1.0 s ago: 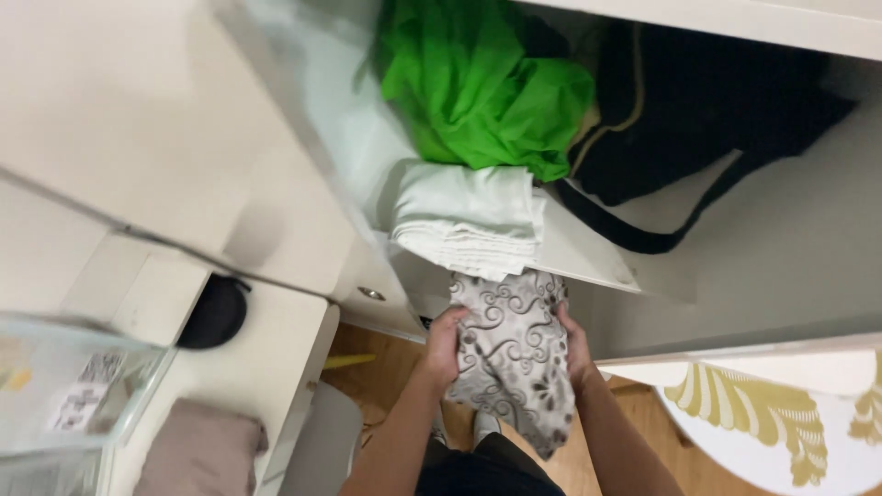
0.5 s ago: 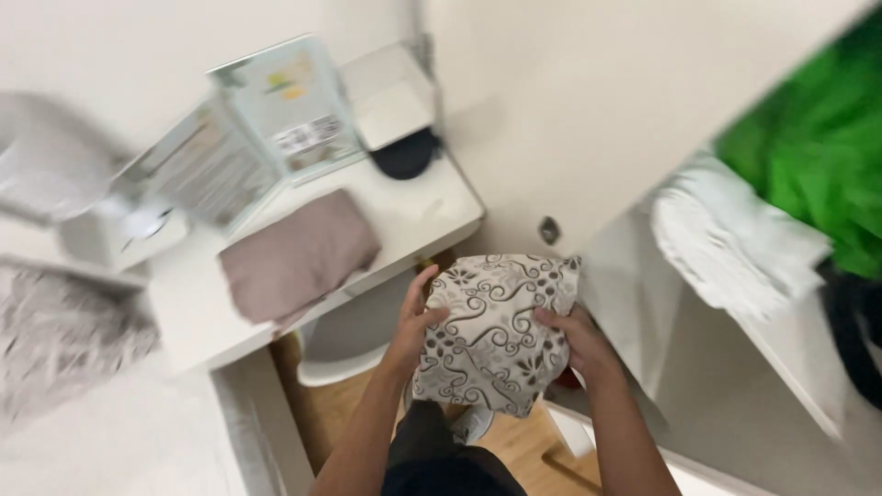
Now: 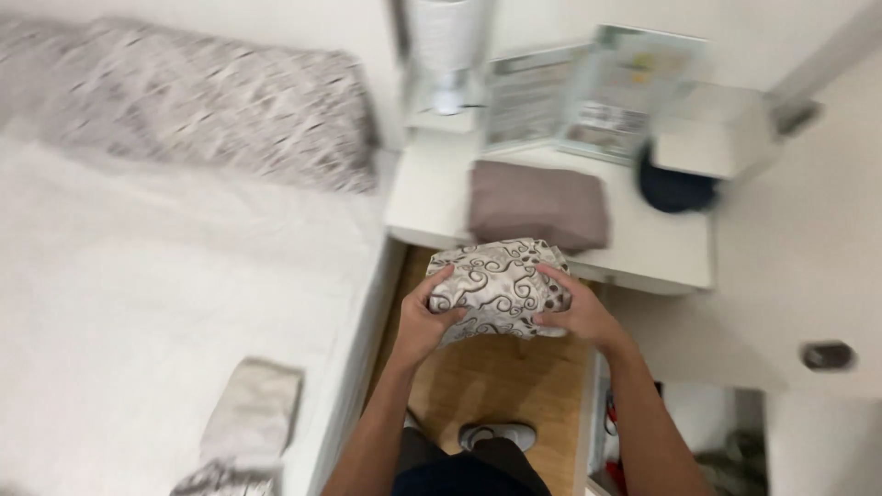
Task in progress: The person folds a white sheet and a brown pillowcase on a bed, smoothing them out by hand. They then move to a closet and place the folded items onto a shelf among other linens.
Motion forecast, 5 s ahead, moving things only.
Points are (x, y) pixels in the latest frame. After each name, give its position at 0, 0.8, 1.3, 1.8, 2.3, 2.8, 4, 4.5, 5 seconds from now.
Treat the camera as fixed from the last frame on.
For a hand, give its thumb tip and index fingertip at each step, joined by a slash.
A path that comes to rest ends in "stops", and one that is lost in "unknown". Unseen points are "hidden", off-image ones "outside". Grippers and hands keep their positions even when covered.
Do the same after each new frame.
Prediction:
folded white cloth with dark swirl pattern: (496, 288) (307, 398) (231, 440) (177, 453) (172, 444) (174, 436) hidden hidden hidden
folded mauve-brown cloth: (537, 207) (537, 207) (537, 207) (537, 207) (537, 207) (537, 207) (537, 207) (537, 207) (488, 188)
left hand: (468, 313)/(458, 271) (242, 423)/(234, 418) (217, 477)/(208, 473) (176, 481)/(162, 488) (196, 457)/(171, 457) (200, 447)/(182, 443) (349, 301)/(345, 275) (418, 229)/(425, 203) (490, 185)/(492, 160)
right hand: (535, 316)/(538, 268) (306, 345)/(303, 344) (178, 398)/(200, 388) (193, 427)/(167, 422) (201, 433)/(183, 431) (202, 416)/(190, 409) (412, 298)/(411, 288) (463, 254)/(469, 246) (482, 217)/(510, 238)

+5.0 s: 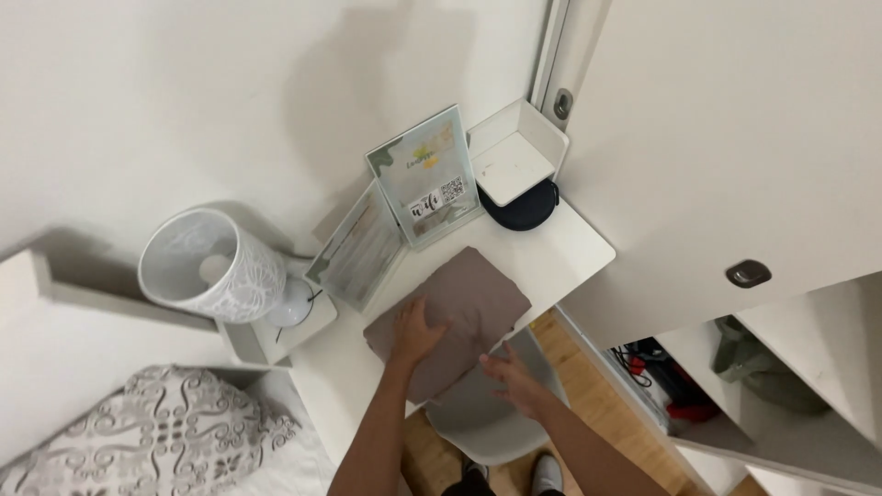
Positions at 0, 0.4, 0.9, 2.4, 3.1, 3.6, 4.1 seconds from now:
folded mauve-brown cloth: (448, 321) (476, 310) (492, 318) (830, 407) (780, 335) (822, 301) (812, 259)
left hand: (452, 320)/(425, 293) (468, 287)/(441, 271) (485, 288)/(478, 301) (732, 361)/(768, 374) (739, 317)/(715, 279) (812, 324)/(831, 285) (823, 274)/(829, 241)
right hand: (483, 359)/(506, 343) (495, 320)/(516, 327) (527, 305)/(526, 323) outside/(844, 405) (805, 371)/(785, 366) (838, 341)/(880, 320) (828, 277)/(862, 257)

